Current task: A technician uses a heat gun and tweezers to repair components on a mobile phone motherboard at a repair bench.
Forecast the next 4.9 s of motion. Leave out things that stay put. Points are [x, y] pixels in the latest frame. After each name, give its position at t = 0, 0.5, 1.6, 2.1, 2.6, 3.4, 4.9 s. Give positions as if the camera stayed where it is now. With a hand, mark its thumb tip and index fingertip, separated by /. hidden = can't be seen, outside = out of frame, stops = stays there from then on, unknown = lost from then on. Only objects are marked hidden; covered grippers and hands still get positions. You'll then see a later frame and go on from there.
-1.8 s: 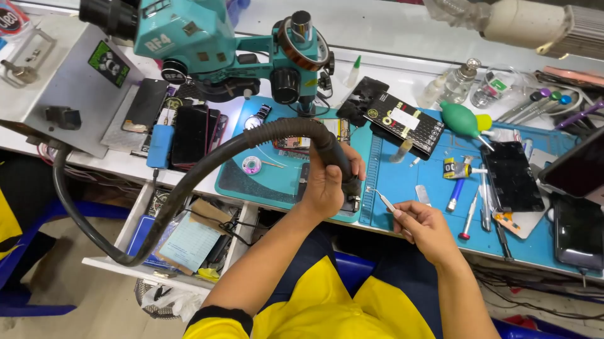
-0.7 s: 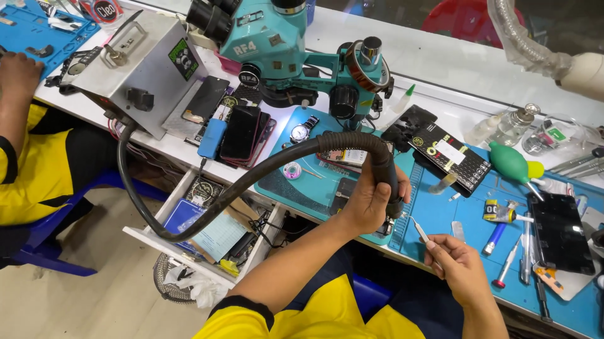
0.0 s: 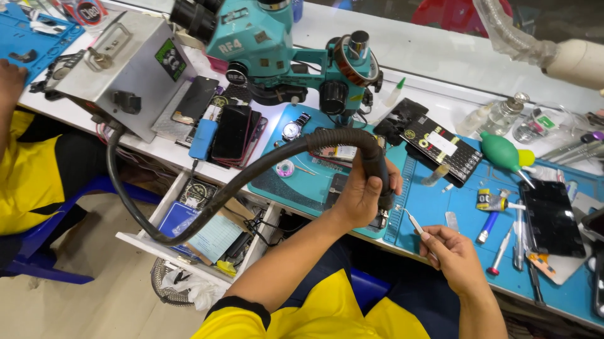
left hand: [378, 180]/[388, 149] [368, 179]/[370, 138] [368, 178]/[369, 136] [369, 180]/[370, 138] [370, 180]/[373, 140] [375, 183]/[386, 157] [378, 183]/[386, 156]

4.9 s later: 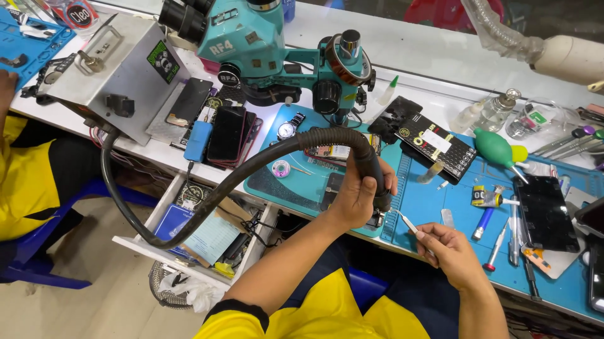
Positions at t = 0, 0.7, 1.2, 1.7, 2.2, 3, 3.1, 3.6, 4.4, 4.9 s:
left hand: [374, 180]/[381, 154] [370, 177]/[376, 144] [373, 179]/[381, 157] [372, 177]/[381, 157] [365, 174]/[364, 132] [370, 178]/[378, 149] [368, 178]/[375, 147] [372, 179]/[380, 159] [373, 179]/[380, 151] [361, 172]/[360, 129]

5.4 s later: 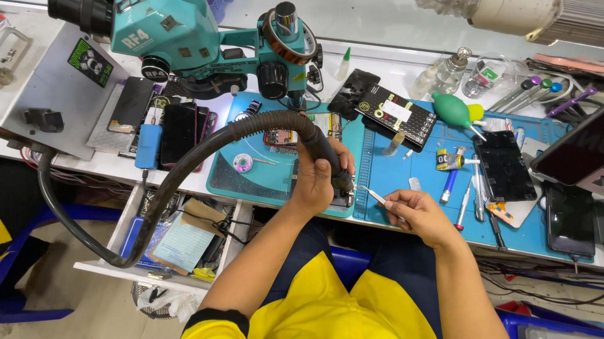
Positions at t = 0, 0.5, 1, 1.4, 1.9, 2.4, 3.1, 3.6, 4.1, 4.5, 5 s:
silver metal tweezers: [381, 201] [379, 199] [378, 199] [377, 200] [378, 200] [378, 201] [377, 200] [395, 186] [382, 204] stops
right hand: [388, 205]/[382, 208] [384, 204]/[380, 208] [383, 204]/[379, 208] [382, 204]/[378, 208] [381, 204]/[378, 208] [382, 204]/[378, 209] [382, 204]/[377, 208] [400, 194]/[393, 187] [386, 209]/[384, 206] stops

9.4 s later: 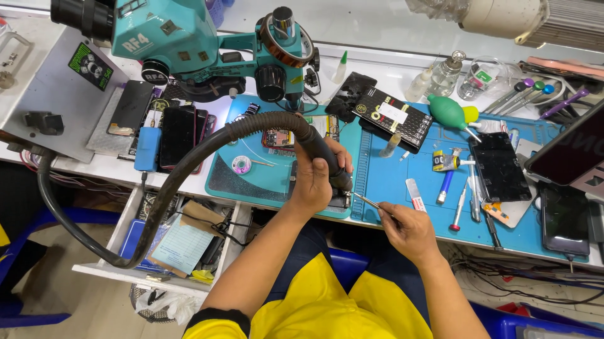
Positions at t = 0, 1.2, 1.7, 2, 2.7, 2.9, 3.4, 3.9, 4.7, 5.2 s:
black heat gun with hose: [315, 146] [320, 142] [319, 142] [316, 142] [313, 145] [311, 144] [311, 144] [314, 142] [315, 146] [294, 151]
left hand: [319, 157]/[311, 115] [323, 153]/[315, 111] [321, 154]/[310, 111] [319, 154]/[310, 114] [316, 158]/[311, 116] [313, 156]/[308, 111] [311, 156]/[311, 113] [317, 154]/[311, 113] [320, 159]/[309, 117] [295, 165]/[288, 114]

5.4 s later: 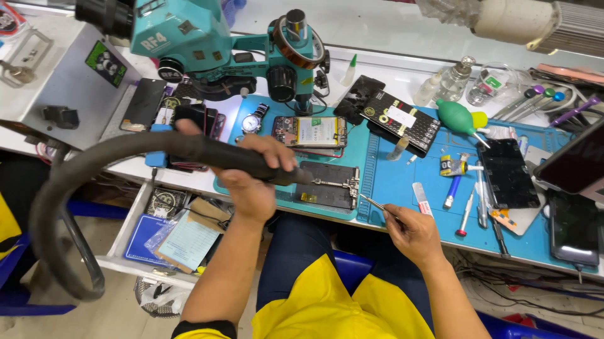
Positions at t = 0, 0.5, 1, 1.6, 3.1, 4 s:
black heat gun with hose: [236, 159] outside [47, 114] [55, 115] stops
left hand: [205, 175]/[235, 144] outside [39, 129]/[52, 130] [66, 185]/[85, 183] [150, 206]/[150, 214] [315, 182]/[316, 181]

